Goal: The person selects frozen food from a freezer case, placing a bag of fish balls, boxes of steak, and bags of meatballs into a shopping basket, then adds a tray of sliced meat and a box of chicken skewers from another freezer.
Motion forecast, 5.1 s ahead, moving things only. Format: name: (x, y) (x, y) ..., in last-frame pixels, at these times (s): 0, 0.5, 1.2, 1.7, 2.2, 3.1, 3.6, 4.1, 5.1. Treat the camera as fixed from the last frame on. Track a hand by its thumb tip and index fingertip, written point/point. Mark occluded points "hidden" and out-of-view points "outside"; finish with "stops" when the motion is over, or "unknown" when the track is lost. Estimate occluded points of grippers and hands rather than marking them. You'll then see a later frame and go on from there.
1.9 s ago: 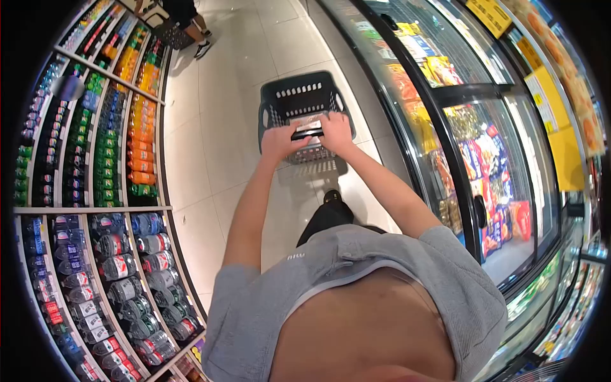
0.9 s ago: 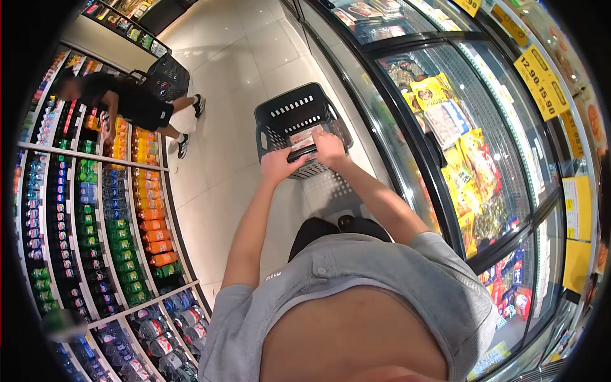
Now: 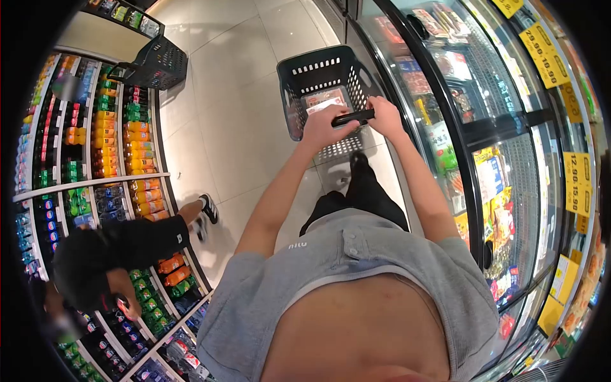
dark plastic wheeled shopping basket: (323, 95) (317, 70) (319, 62) stops
stack of red steak boxes: (326, 104) (326, 104) (326, 104) (326, 104) (326, 104) (320, 102) (314, 83) (254, 28) (349, 170)
left hand: (356, 123)/(347, 110) (270, 216)/(268, 224) (185, 117)/(185, 122) (257, 22)/(259, 24) (303, 28)/(301, 33) (318, 76)/(319, 77) (306, 51)/(313, 45) outside/(257, 5) (364, 115)/(369, 130)
right hand: (372, 116)/(372, 109) (338, 74)/(347, 66) (272, 43)/(286, 46) (277, 32)/(282, 37) (302, 54)/(305, 60) (331, 83)/(330, 95) (333, 71)/(325, 69) (268, 12)/(285, 17) (356, 210)/(366, 186)

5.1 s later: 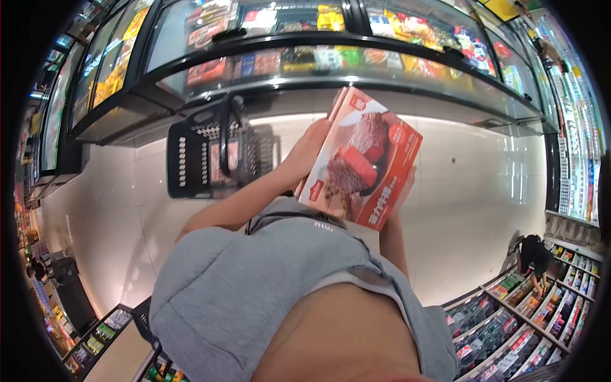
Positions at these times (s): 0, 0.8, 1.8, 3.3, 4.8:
stack of red steak boxes: (363, 159) (446, 94) (392, 12) outside outside
sliding glass freezer lid with black handle: (253, 19) (253, 19) (253, 19) (251, 5) (256, 1)
left hand: (327, 123)/(338, 124) (428, 63)/(421, 69) (301, 16)/(298, 17) outside (376, 14)/(360, 16)
right hand: (416, 166)/(391, 148) (463, 105)/(449, 103) (410, 20)/(403, 22) outside (421, 21)/(421, 32)

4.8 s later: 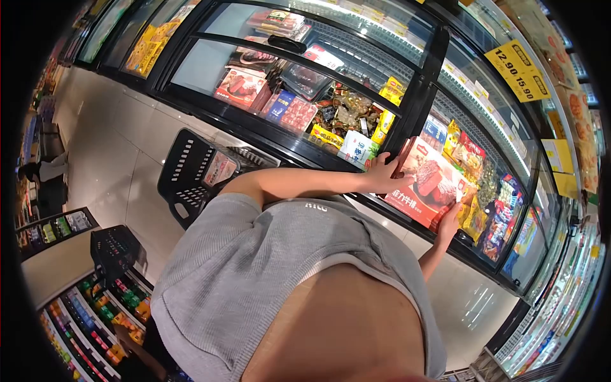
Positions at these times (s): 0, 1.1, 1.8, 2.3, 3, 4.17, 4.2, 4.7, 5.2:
stack of red steak boxes: (430, 184) (431, 154) (238, 77) (233, 81) (227, 95) stops
left hand: (410, 184)/(399, 161) (412, 144)/(405, 124) (232, 63)/(231, 67) (229, 73)/(225, 75) (234, 67)/(239, 67) (170, 293)/(174, 286) (167, 296)/(170, 289) (133, 267)/(137, 262) (165, 286)/(169, 287)
right hand: (458, 204)/(452, 206) (473, 187)/(460, 195) (280, 83)/(275, 99) (253, 84)/(246, 97) (248, 72)/(245, 78) (203, 251)/(203, 251) (198, 253)/(199, 253) (164, 254)/(169, 252) (140, 212)/(147, 213)

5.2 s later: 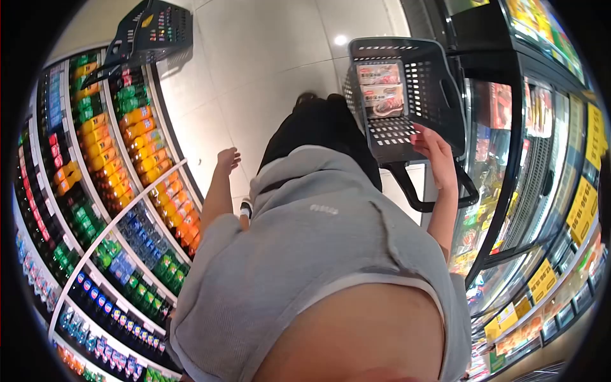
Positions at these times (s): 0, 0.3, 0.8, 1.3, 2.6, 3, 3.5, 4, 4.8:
stack of beige and brown steak packs: (381, 89) (381, 89) (381, 89) (381, 89) (389, 89) (426, 70) (367, 120) (371, 251) (468, 291)
left hand: (237, 148)/(237, 149) (240, 115)/(241, 119) outside (386, 67)/(380, 67) (391, 83)/(392, 76) (411, 51)/(420, 40) (354, 97)/(359, 99) (379, 260)/(380, 244) (469, 286)/(470, 282)
right hand: (427, 131)/(415, 127) (421, 134)/(410, 134) (382, 132)/(370, 131) (388, 111)/(383, 114) (388, 99)/(382, 103) (446, 105)/(443, 99) (385, 158)/(391, 152) (357, 273)/(361, 257) (445, 307)/(454, 298)

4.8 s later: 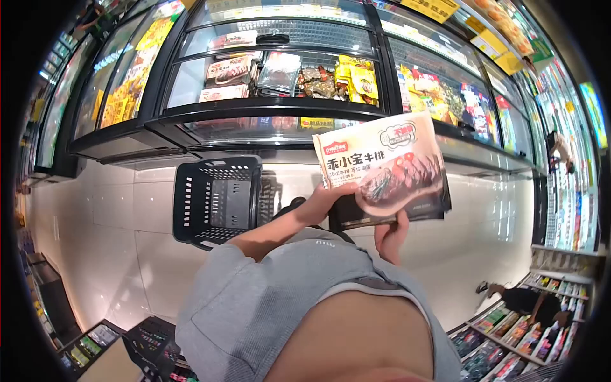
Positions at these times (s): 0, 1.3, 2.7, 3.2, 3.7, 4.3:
stack of beige and brown steak packs: (384, 170) (233, 64) (228, 62) stops
sliding glass freezer lid with black handle: (277, 50) (277, 50) (277, 50) (277, 50) (277, 50) (291, 36)
left hand: (355, 183)/(362, 172) (216, 72)/(208, 67) (291, 87)/(286, 94) (289, 77)/(292, 89) (292, 87)/(286, 94) (284, 33)/(282, 34)
right hand: (406, 210)/(403, 187) (251, 72)/(250, 74) (296, 71)/(299, 80) (301, 75)/(297, 85) (299, 69)/(303, 71) (287, 42)/(287, 36)

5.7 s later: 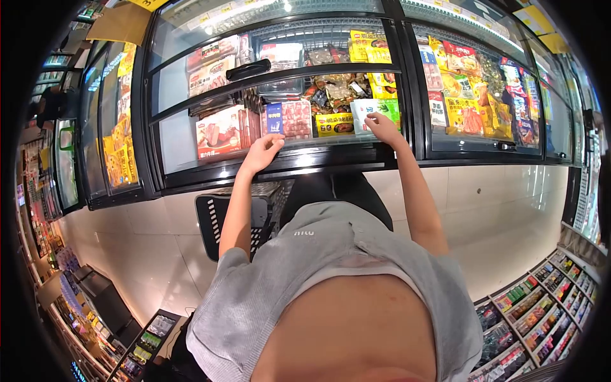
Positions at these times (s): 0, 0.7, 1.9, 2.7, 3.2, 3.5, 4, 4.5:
gold-edged bag of pale meatballs: (339, 88) (339, 88) (331, 97) (299, 110) (285, 127) (267, 142) (250, 183) (262, 212)
gold-edged bag of brown meatballs: hidden hidden hidden (334, 79) (326, 75) (320, 85) (307, 112) (326, 129)
left hand: (282, 142)/(282, 138) (312, 119)/(312, 123) (326, 95)/(328, 98) (288, 122)/(291, 120) (269, 128)/(274, 130) (243, 162)/(250, 157) (224, 230)/(230, 216) (252, 266)/(253, 251)
right hand: (364, 120)/(367, 117) (367, 124)/(367, 124) (338, 104)/(340, 104) (344, 92)/(345, 96) (328, 87)/(329, 91) (330, 89)/(336, 90) (322, 106)/(329, 103) (357, 136)/(355, 132)

